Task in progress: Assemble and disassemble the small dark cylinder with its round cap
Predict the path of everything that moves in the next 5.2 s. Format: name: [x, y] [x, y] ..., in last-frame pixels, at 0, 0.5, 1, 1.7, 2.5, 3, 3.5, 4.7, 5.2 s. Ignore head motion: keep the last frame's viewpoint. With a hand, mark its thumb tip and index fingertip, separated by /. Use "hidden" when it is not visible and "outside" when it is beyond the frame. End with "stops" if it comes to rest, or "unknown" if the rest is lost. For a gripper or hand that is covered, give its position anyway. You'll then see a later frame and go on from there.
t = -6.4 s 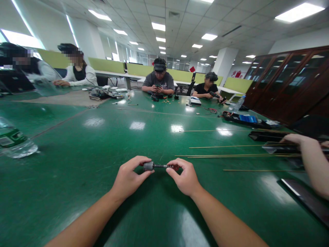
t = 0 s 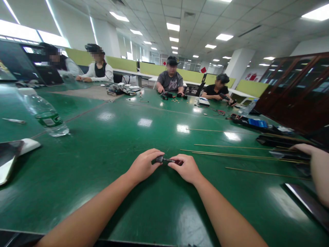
round gray cap with dark stem: [159, 159] [139, 161] [113, 163] [156, 157] [160, 161] [163, 161] [163, 162] [118, 154] [162, 159]
small dark cylinder with red markings: [177, 163] [169, 171] [158, 184] [178, 162] [177, 163] [174, 163] [176, 164] [177, 167] [177, 162]
right hand: [170, 164]/[169, 161] [161, 168]/[161, 172] [153, 191]/[155, 195] [172, 164]/[170, 162] [172, 163]/[170, 161] [169, 164]/[164, 158] [169, 168]/[168, 162] [168, 170]/[167, 162] [171, 165]/[172, 153]

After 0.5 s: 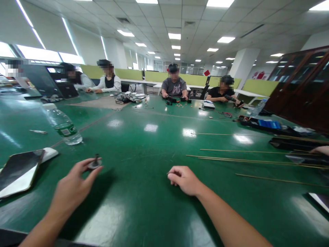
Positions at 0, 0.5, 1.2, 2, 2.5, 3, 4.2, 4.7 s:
round gray cap with dark stem: [144, 167] [120, 170] [161, 163] [165, 167] [168, 167] [169, 168] [125, 160] [167, 165]
small dark cylinder with red markings: [174, 178] [163, 191] [183, 168] [182, 169] [179, 170] [181, 170] [182, 174] [182, 169]
right hand: [166, 175]/[166, 179] [158, 198]/[160, 202] [177, 171]/[176, 168] [177, 170]/[175, 168] [174, 170]/[169, 164] [174, 174]/[173, 168] [174, 176]/[172, 168] [176, 172]/[177, 159]

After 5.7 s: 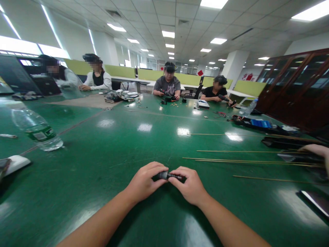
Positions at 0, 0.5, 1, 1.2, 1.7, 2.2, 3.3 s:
left hand: [166, 180]/[169, 171] [166, 180]/[169, 171] [165, 179]/[168, 170] [165, 178]/[168, 170] [163, 174]/[166, 168] stops

